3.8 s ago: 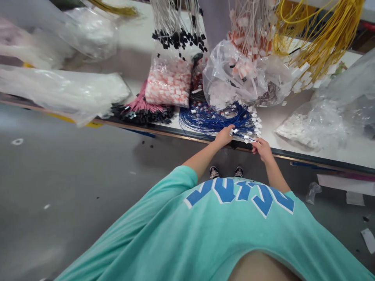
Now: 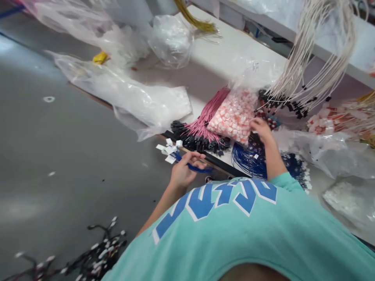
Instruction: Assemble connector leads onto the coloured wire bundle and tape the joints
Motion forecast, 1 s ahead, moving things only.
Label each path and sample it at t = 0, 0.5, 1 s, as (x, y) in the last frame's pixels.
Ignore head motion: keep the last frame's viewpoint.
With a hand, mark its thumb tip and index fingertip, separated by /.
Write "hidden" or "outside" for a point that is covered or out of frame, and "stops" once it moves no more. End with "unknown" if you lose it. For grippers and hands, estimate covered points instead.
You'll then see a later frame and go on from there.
blue wire bundle with white connectors: (175, 154) (188, 150) (193, 146)
left hand: (191, 153)/(199, 157) (202, 152)/(207, 156) (206, 149)/(211, 152)
right hand: (247, 127)/(244, 127) (258, 117)/(258, 119) (255, 126)/(256, 123)

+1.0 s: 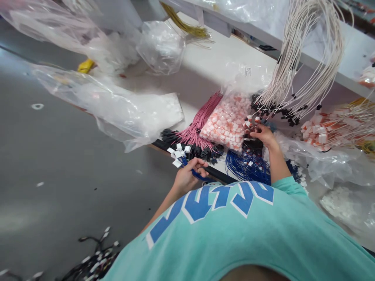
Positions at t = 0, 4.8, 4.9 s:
blue wire bundle with white connectors: (182, 158) (248, 143) (243, 145)
black leads with orange-white connectors: (253, 125) outside outside
left hand: (197, 159)/(201, 163) (254, 150)/(251, 151) (249, 151)/(248, 153)
right hand: (249, 133)/(250, 129) outside outside

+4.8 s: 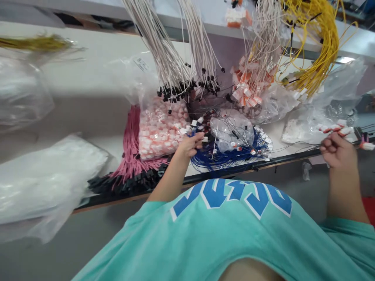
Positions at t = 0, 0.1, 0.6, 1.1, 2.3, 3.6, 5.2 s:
blue wire bundle with white connectors: (192, 131) (186, 135) (205, 143) (192, 152) (194, 156) (198, 150) (192, 149)
black leads with orange-white connectors: (337, 131) (332, 127) (237, 143) (222, 150) (221, 148) (218, 153) (200, 145)
left hand: (204, 134)/(200, 136) (198, 137)/(195, 139) (223, 155)/(223, 150) (219, 157)/(213, 159) (221, 162)/(215, 162) (221, 162)/(213, 156) (210, 143)/(209, 149)
right hand: (329, 127)/(328, 136) (318, 127)/(319, 135) (230, 161)/(230, 157) (211, 167)/(210, 162) (210, 161)/(214, 156) (223, 167)/(220, 170) (215, 162)/(213, 156)

